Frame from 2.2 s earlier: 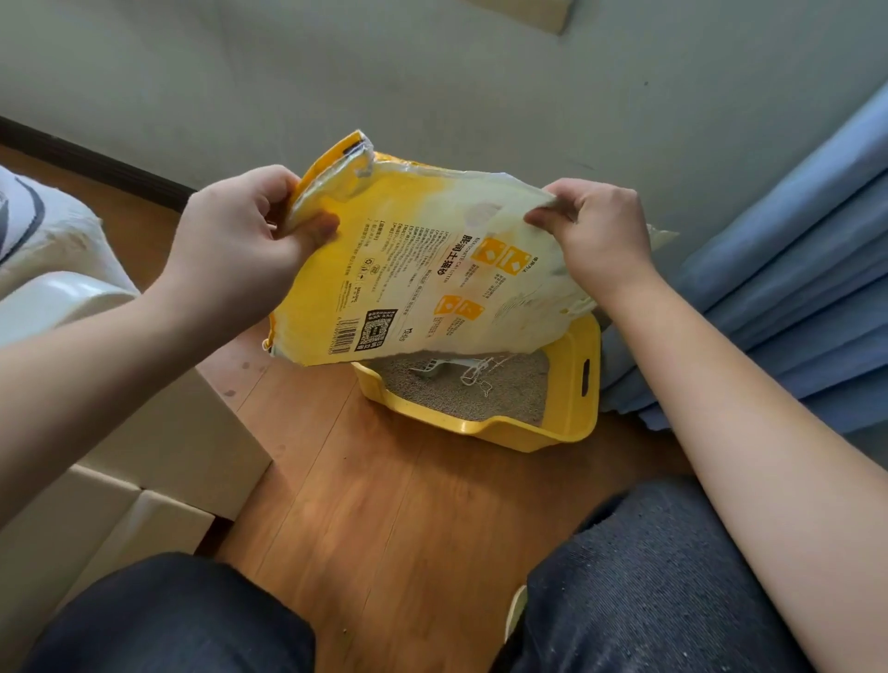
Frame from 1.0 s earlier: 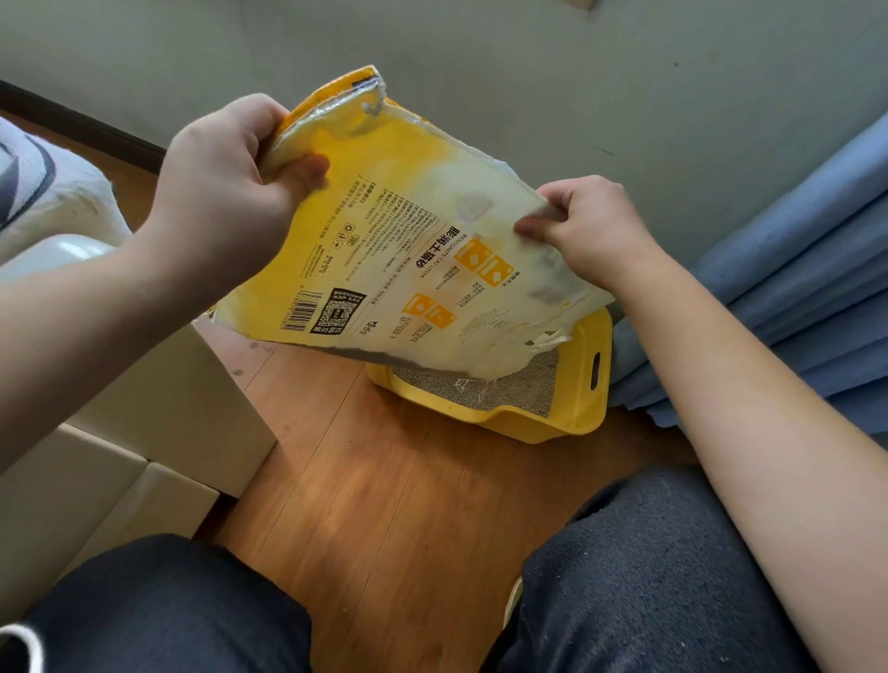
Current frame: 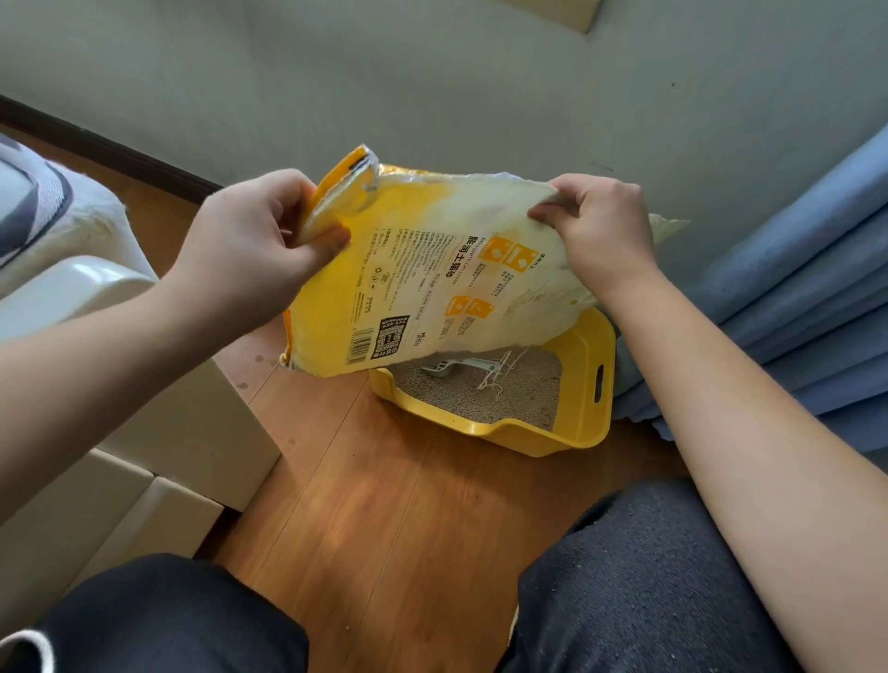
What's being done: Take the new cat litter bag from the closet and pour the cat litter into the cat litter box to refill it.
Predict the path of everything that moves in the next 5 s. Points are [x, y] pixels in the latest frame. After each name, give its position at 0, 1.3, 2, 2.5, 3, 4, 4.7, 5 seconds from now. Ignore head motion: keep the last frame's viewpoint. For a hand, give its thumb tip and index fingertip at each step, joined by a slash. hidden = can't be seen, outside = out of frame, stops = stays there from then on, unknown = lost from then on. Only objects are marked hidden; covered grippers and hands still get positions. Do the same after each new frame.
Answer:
yellow and white cat litter bag: [441, 271] [385, 330] [355, 371] [326, 361] [351, 360] [472, 324] hidden hidden
left hand: [350, 224]/[331, 223] [366, 259]/[364, 283] [391, 274]/[392, 270] [373, 241]/[356, 269] [377, 270]/[364, 290] [456, 338]/[463, 277] unknown
right hand: [532, 201]/[531, 205] [463, 234]/[469, 220] [438, 239]/[435, 241] [430, 219]/[409, 165] [486, 198]/[497, 187] [469, 309]/[477, 306] unknown

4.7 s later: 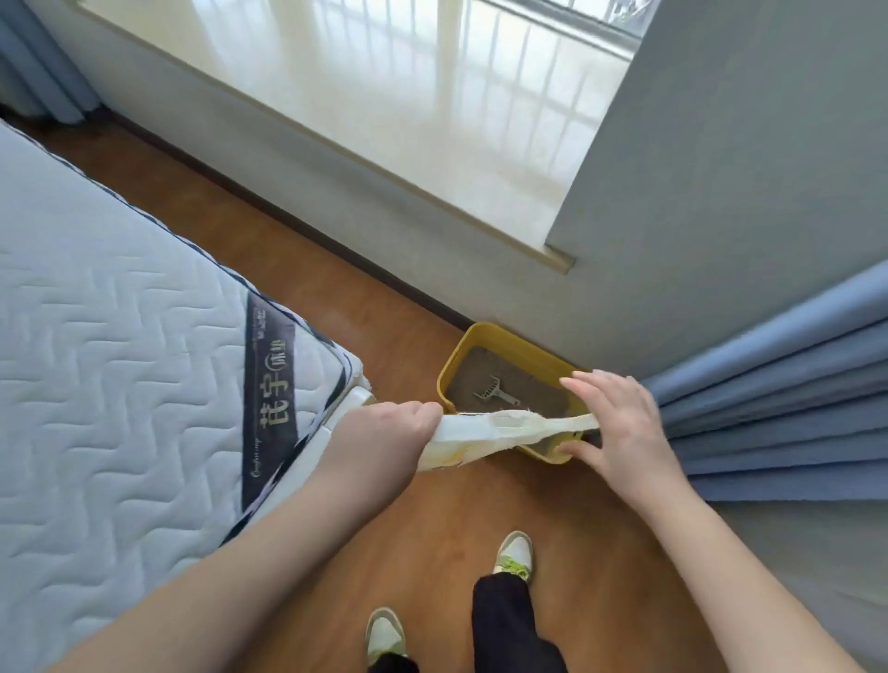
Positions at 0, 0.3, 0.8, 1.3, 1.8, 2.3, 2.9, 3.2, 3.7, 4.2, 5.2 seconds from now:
yellow and white cat litter bag: [465, 437] [333, 558] hidden hidden hidden hidden hidden hidden hidden hidden hidden
left hand: [393, 458]/[410, 442] [197, 576]/[259, 528] outside unknown
right hand: [560, 452]/[565, 386] [537, 472]/[523, 463] outside unknown

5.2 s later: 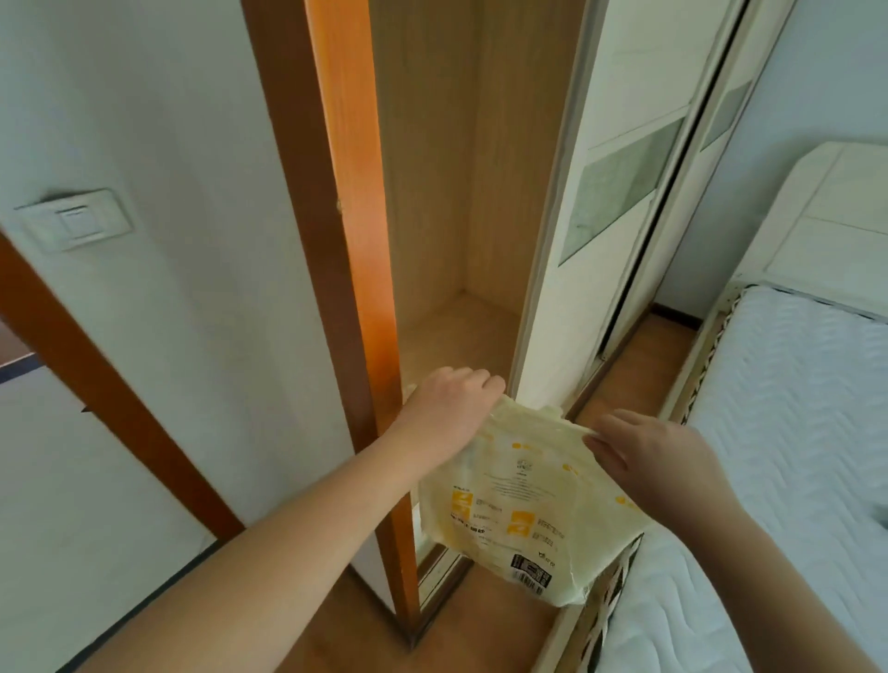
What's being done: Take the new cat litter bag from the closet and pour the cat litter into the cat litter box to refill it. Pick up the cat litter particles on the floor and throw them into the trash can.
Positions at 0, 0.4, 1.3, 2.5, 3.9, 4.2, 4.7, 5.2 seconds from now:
yellow and white cat litter bag: [516, 497] [529, 430] [443, 333] [422, 334] [411, 391] [411, 391] [411, 391] hidden
left hand: [467, 408]/[480, 407] [477, 372]/[490, 369] [417, 282]/[421, 280] [405, 304]/[404, 279] [526, 429]/[508, 400] [562, 470]/[542, 430] outside unknown
right hand: [593, 443]/[613, 455] [561, 392]/[576, 396] [455, 298]/[458, 309] [446, 321]/[437, 296] [538, 444]/[534, 419] [596, 496]/[592, 466] outside unknown

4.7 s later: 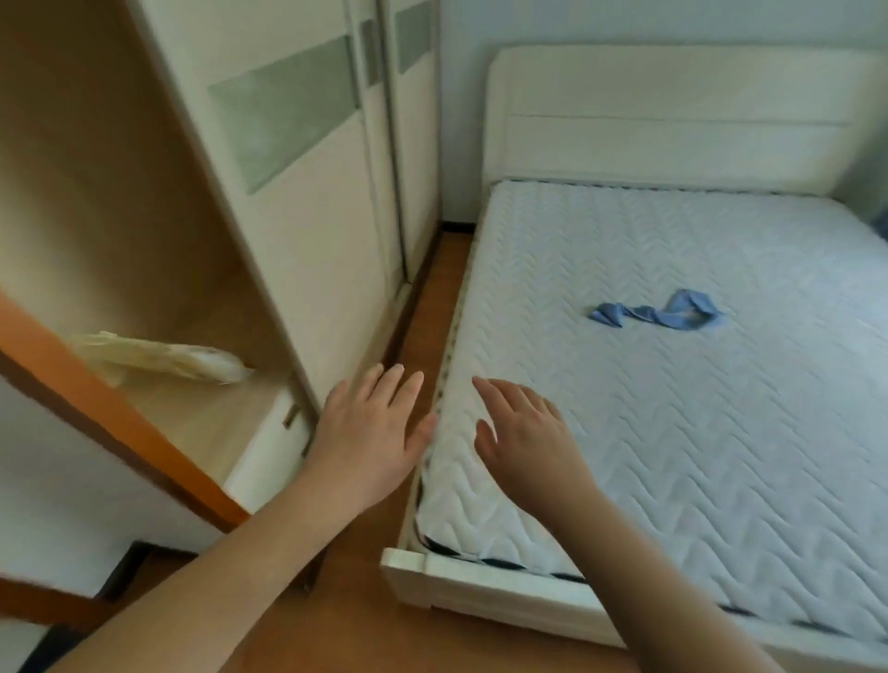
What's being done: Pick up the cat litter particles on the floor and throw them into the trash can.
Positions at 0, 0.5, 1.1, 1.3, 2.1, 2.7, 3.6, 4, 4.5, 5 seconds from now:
left hand: [434, 407]/[419, 364] outside outside outside unknown
right hand: [480, 422]/[477, 379] outside outside outside unknown

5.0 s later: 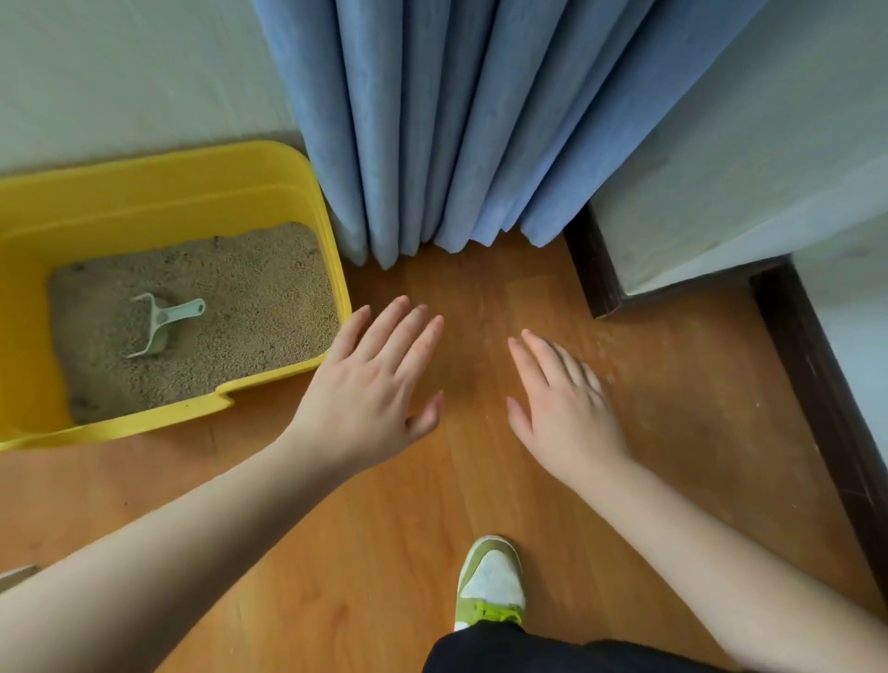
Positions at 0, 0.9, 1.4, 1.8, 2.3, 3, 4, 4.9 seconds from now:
small handful of cat litter particles: hidden hidden hidden [387, 418] [386, 409] [387, 418] [365, 408] [411, 416]
left hand: [436, 393]/[425, 322] [378, 380]/[391, 376] [367, 382]/[401, 384] [385, 393]/[416, 407] [378, 386]/[413, 392] [385, 392]/[414, 400] [355, 391]/[392, 395] [403, 397]/[439, 408]
right hand: [510, 396]/[516, 339] [441, 378]/[439, 370] [424, 378]/[426, 378] [441, 384]/[437, 384] [454, 409]/[455, 393] [408, 404]/[407, 405] [425, 377]/[427, 376] [511, 397]/[506, 394]

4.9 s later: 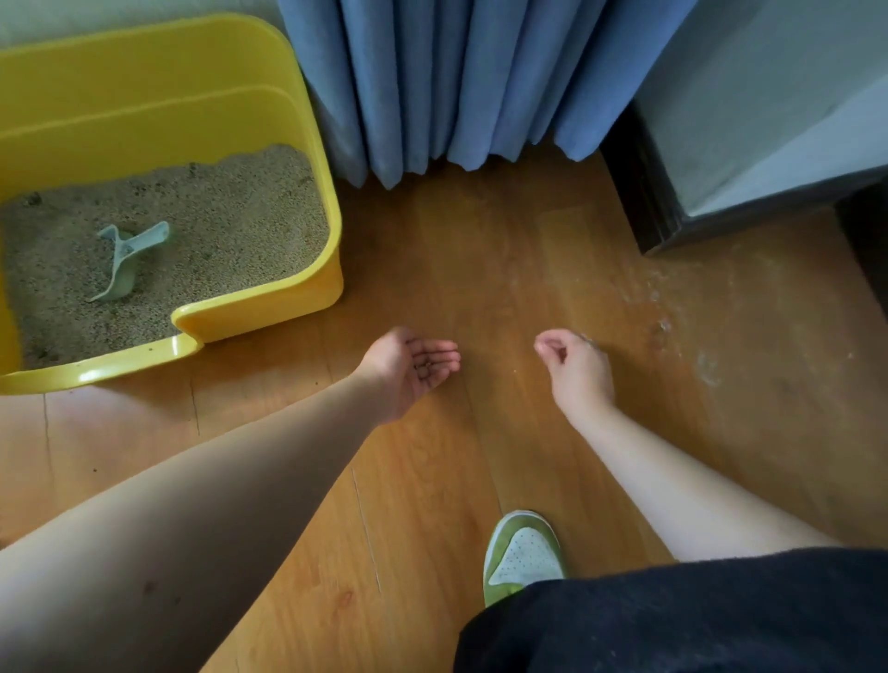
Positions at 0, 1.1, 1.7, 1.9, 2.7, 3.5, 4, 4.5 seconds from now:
small handful of cat litter particles: [422, 365] [433, 379] [436, 376] [444, 372] [464, 356] [441, 367] [391, 375] [329, 385]
left hand: [411, 344]/[455, 355] [423, 357]/[463, 369] [426, 353]/[464, 366] [443, 351]/[472, 359] [456, 335]/[497, 344] [439, 341]/[471, 350] [384, 348]/[424, 362] [319, 363]/[362, 368]
right hand: [542, 344]/[536, 341] [516, 368]/[520, 369] [487, 345]/[488, 349] [457, 356]/[456, 359] [562, 328]/[564, 325] [457, 359]/[456, 359] [466, 333]/[478, 337] [399, 334]/[396, 317]

